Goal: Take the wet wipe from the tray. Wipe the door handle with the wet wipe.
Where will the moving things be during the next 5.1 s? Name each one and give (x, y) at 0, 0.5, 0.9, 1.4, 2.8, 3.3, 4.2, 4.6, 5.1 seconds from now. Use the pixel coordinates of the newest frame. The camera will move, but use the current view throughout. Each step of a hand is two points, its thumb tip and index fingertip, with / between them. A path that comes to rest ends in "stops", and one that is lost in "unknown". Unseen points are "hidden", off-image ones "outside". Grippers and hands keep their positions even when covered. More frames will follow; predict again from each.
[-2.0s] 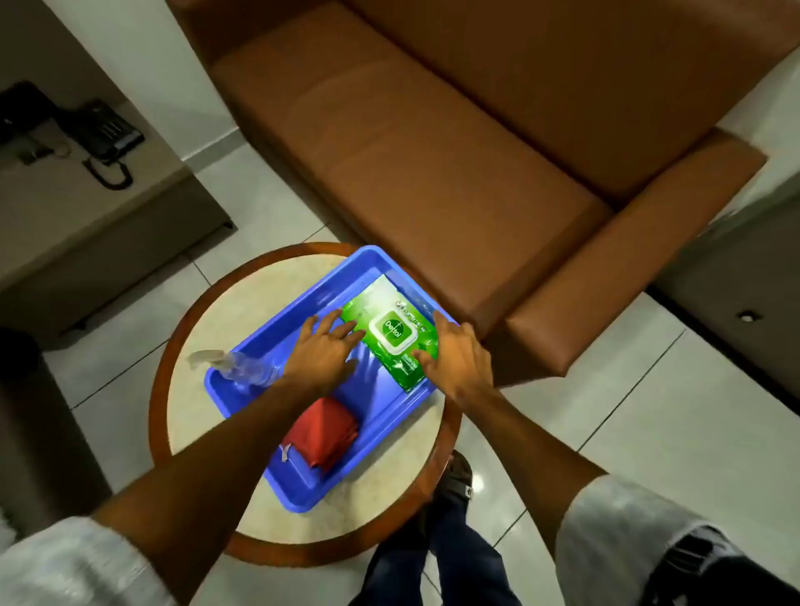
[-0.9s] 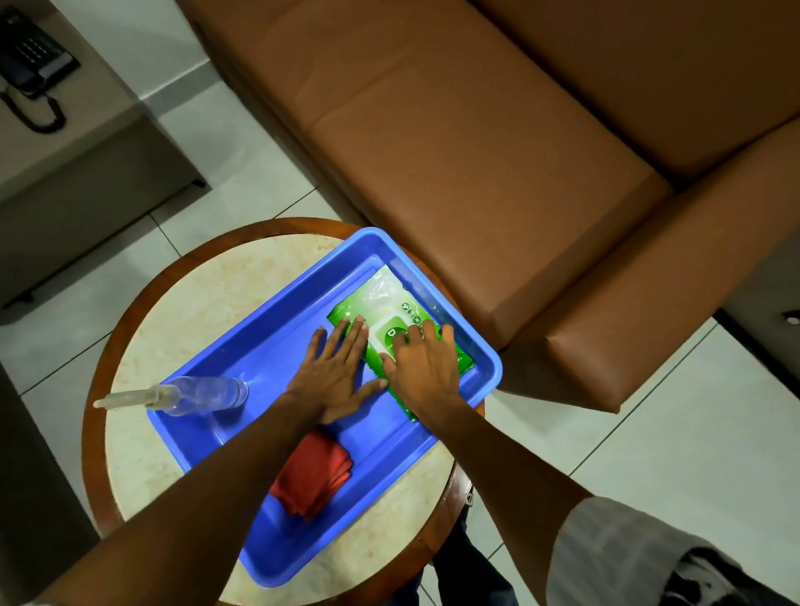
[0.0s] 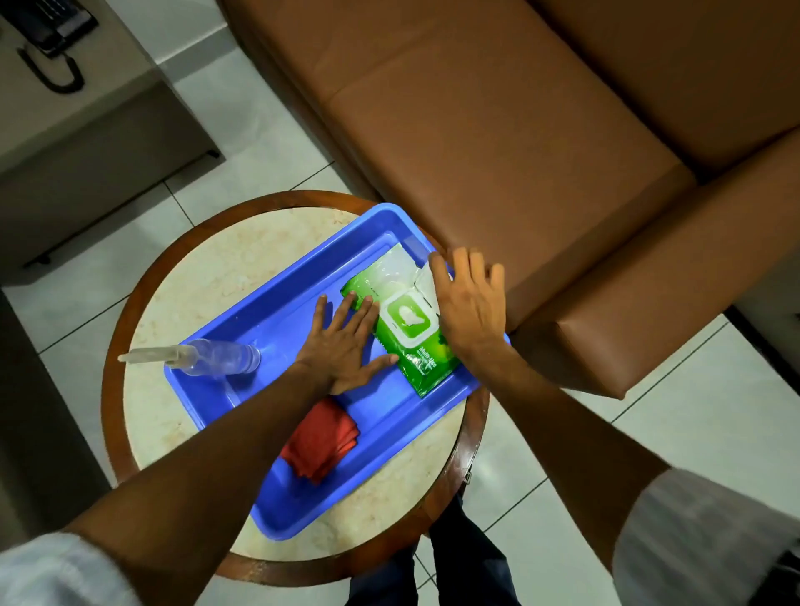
white wet wipe: hidden hidden hidden (412, 295) outside outside outside hidden hidden
green wet wipe pack with flip lid: (408, 317) (403, 321) (404, 324) (405, 329) outside hidden hidden hidden hidden
left hand: (397, 355)/(376, 298) (397, 364)/(389, 309) (398, 367)/(390, 311) (385, 334)/(381, 302) outside outside unknown
right hand: (448, 279)/(444, 262) (411, 321)/(415, 321) (415, 321)/(419, 322) (426, 299)/(426, 299) outside outside outside unknown

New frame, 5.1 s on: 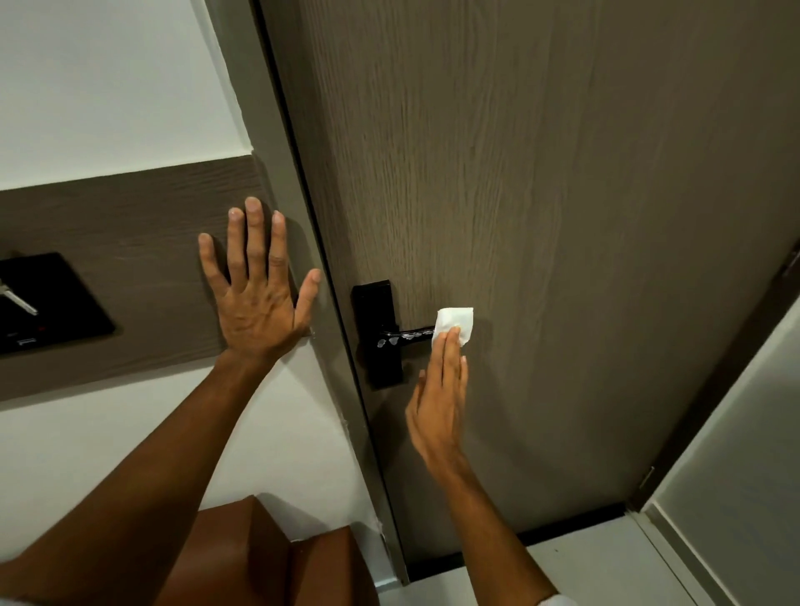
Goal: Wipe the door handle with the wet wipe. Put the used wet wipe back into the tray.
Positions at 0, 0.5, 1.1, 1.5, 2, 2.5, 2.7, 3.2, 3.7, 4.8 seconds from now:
white wet wipe: (454, 325) (431, 324) (416, 331) (377, 333) (422, 322) (392, 323) (382, 322) (418, 323) (463, 509) hidden
left hand: (312, 262)/(265, 207) (315, 264)/(263, 207) (317, 267)/(267, 210) (314, 267)/(268, 210) (314, 266)/(270, 210) (314, 266)/(269, 210) (314, 267)/(269, 209) (317, 286)/(277, 229) (436, 512)/(447, 529) unknown
right hand: (422, 379)/(446, 334) (380, 388)/(428, 335) (375, 392)/(411, 342) (354, 395)/(376, 346) (397, 381)/(419, 338) (408, 368)/(396, 339) (409, 369)/(388, 339) (442, 337)/(431, 330) (466, 504)/(453, 486) unknown

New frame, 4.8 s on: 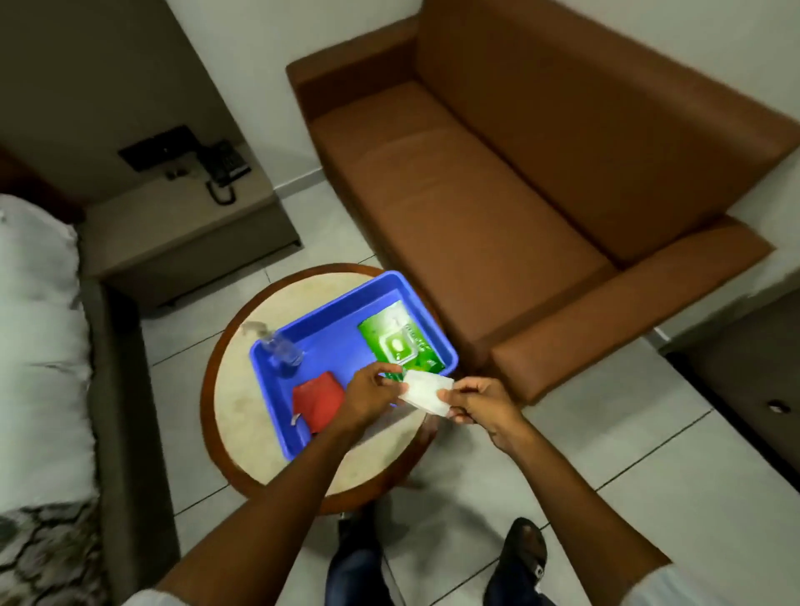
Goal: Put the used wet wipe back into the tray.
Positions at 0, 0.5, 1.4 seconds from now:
white wet wipe: (426, 391) (341, 352) (332, 339)
left hand: (401, 393)/(400, 379) (329, 357)/(334, 351) (356, 366)/(379, 338)
right hand: (441, 398)/(447, 396) (350, 362)/(347, 354) (386, 372)/(389, 349)

